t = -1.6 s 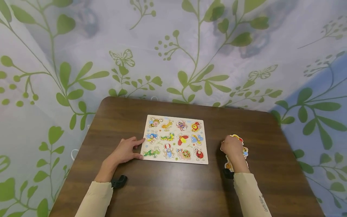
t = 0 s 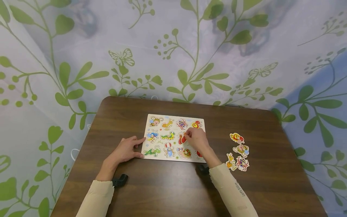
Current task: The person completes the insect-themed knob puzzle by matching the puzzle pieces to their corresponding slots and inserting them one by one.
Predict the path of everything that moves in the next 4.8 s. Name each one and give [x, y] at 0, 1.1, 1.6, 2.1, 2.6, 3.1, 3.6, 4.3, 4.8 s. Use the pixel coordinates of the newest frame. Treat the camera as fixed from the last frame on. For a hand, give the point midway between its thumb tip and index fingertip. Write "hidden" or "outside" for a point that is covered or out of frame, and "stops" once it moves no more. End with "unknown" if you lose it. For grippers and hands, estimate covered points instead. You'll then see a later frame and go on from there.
red and yellow bug puzzle piece: [237, 138] [237, 138] [237, 138] [235, 137] [231, 137] [212, 126] [197, 125] stops
right hand: [188, 137] [186, 136] [216, 130] [241, 140] [237, 138] [217, 126] [202, 125] [199, 124] [204, 129]

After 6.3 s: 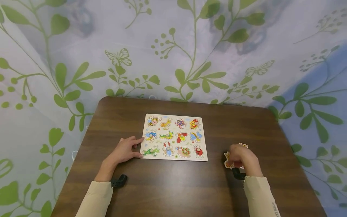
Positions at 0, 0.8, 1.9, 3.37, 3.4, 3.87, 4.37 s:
orange ant puzzle piece: [229, 160] [203, 138] [165, 125] stops
blue-winged bee puzzle piece: [243, 146] [243, 146] [243, 146] [243, 146] [243, 146] [240, 148] [236, 149]
right hand: [234, 165] [208, 138] [169, 125] [191, 131] [193, 131] [228, 138] [244, 147]

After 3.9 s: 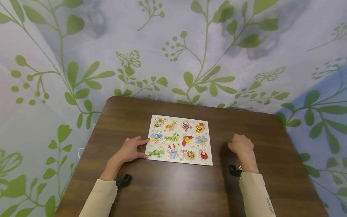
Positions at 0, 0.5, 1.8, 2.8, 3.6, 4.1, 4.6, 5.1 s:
blue-winged bee puzzle piece: [246, 155] [244, 155] [188, 123] [157, 124] stops
right hand: [235, 143] [251, 153] [192, 123] [161, 123] [162, 124] [186, 131] [219, 142] [248, 168]

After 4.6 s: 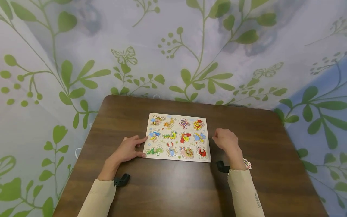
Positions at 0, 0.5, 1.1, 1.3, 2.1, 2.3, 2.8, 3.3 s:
striped spider puzzle piece: [247, 165] [243, 164] [240, 159] [233, 148] [196, 122] [190, 122] [183, 123] hidden
right hand: [217, 140] [247, 165] [246, 161] [238, 149] [199, 124] [193, 123] [187, 123] unknown

